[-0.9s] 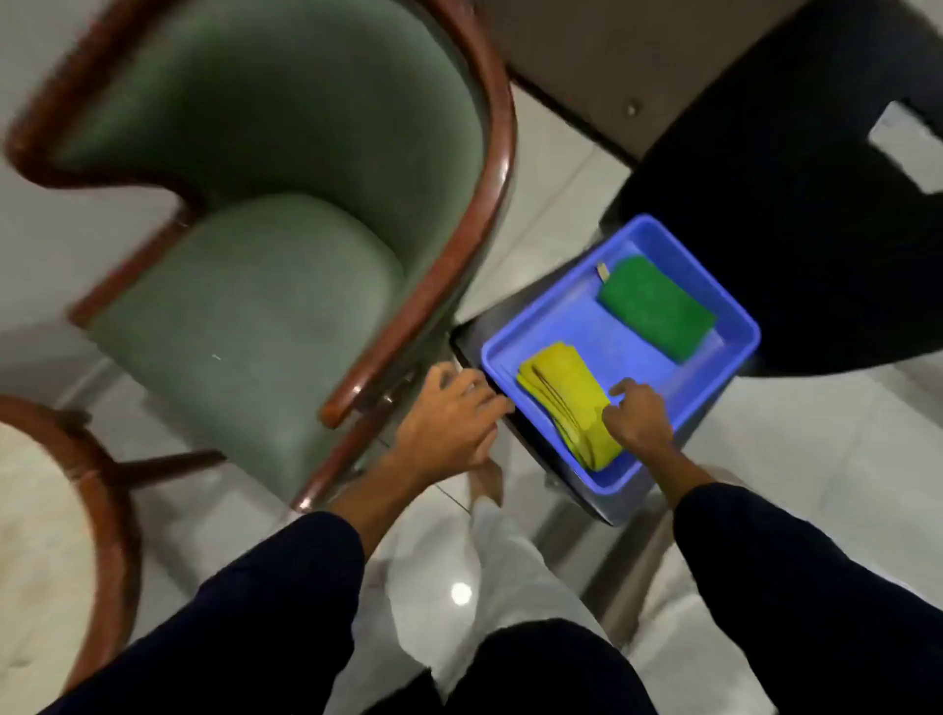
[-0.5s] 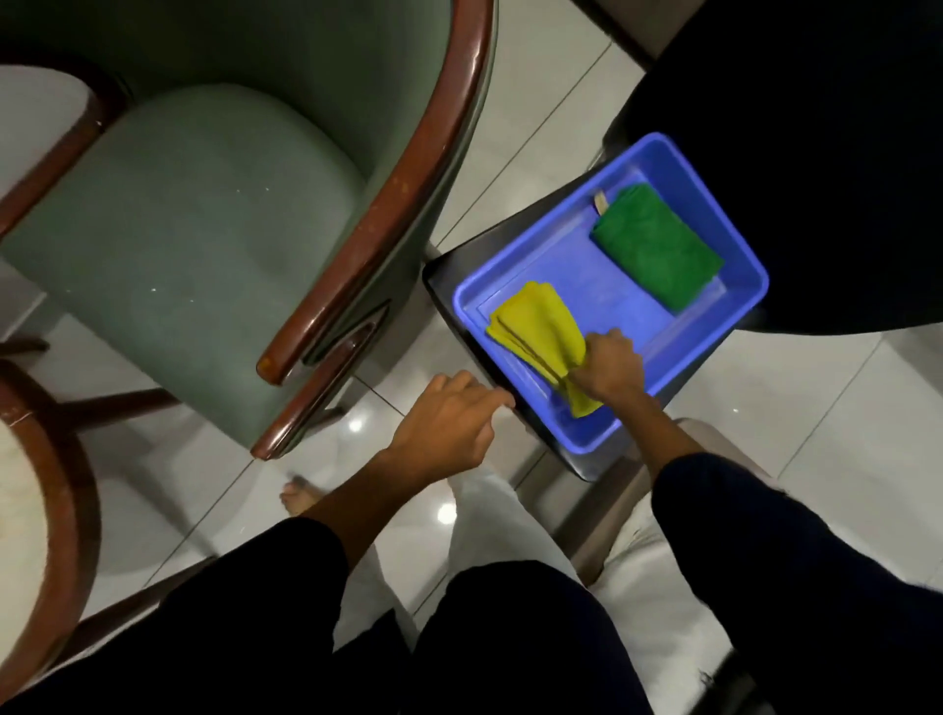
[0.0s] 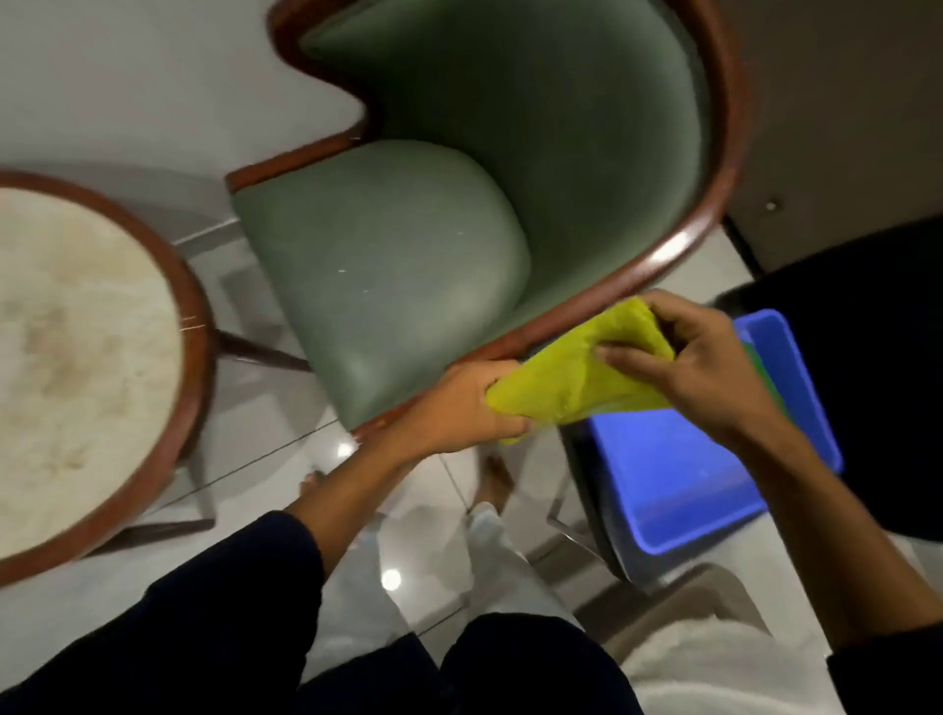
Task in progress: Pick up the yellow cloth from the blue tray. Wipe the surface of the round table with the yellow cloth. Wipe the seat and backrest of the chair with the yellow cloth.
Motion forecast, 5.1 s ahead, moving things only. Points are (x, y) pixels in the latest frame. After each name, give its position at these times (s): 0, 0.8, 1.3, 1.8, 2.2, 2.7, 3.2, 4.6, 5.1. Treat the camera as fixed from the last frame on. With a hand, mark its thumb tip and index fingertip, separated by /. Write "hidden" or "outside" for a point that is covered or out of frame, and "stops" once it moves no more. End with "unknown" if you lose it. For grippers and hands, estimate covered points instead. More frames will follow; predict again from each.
yellow cloth: (584, 372) (158, 385) (97, 257) (158, 277) (130, 372) (285, 317) (384, 251) (438, 315) (414, 184)
left hand: (512, 424)/(512, 386) (39, 363)/(14, 352) (17, 355)/outside (7, 357)/outside (73, 354)/(40, 341) (245, 331)/(234, 314) (264, 264)/(253, 260) (220, 259)/(207, 247) (222, 262)/(212, 254)
right hand: (581, 344)/(590, 330) (120, 357)/(184, 327) (27, 252)/(45, 216) (95, 290)/(98, 257) (151, 374)/(200, 338) (328, 311)/(342, 288) (351, 247)/(400, 242) (418, 324)/(449, 317) (395, 186)/(412, 163)

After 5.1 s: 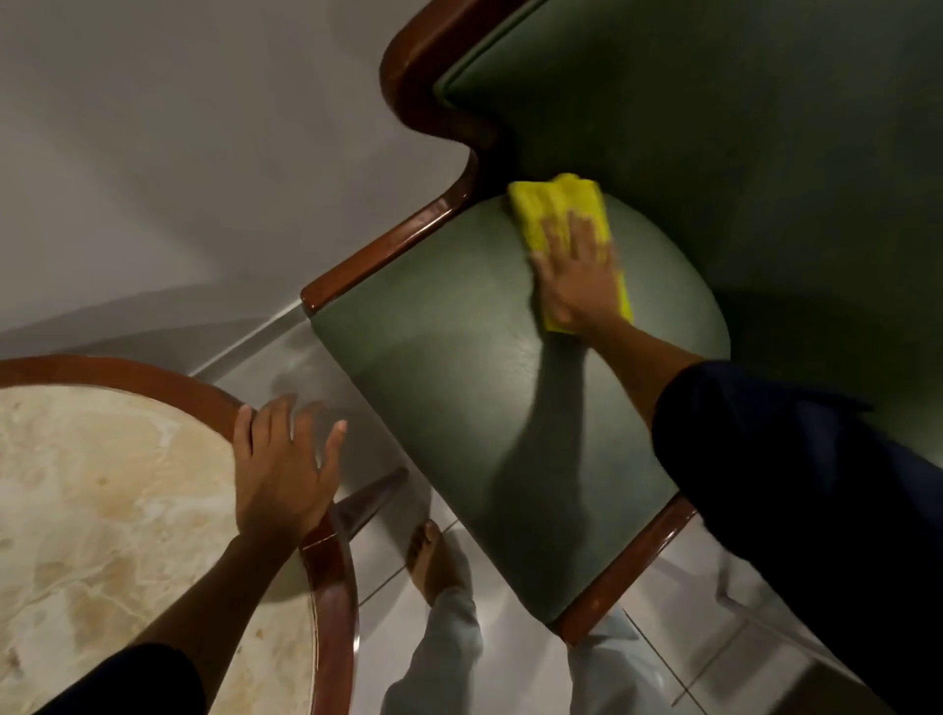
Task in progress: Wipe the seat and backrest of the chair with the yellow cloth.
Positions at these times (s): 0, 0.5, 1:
yellow cloth: (569, 251) (519, 453) (770, 375)
left hand: (339, 422)/(313, 406) (500, 386)/(487, 354) (713, 401)/(713, 377)
right hand: (541, 258)/(554, 221) (544, 455)/(573, 424) (860, 336)/(883, 292)

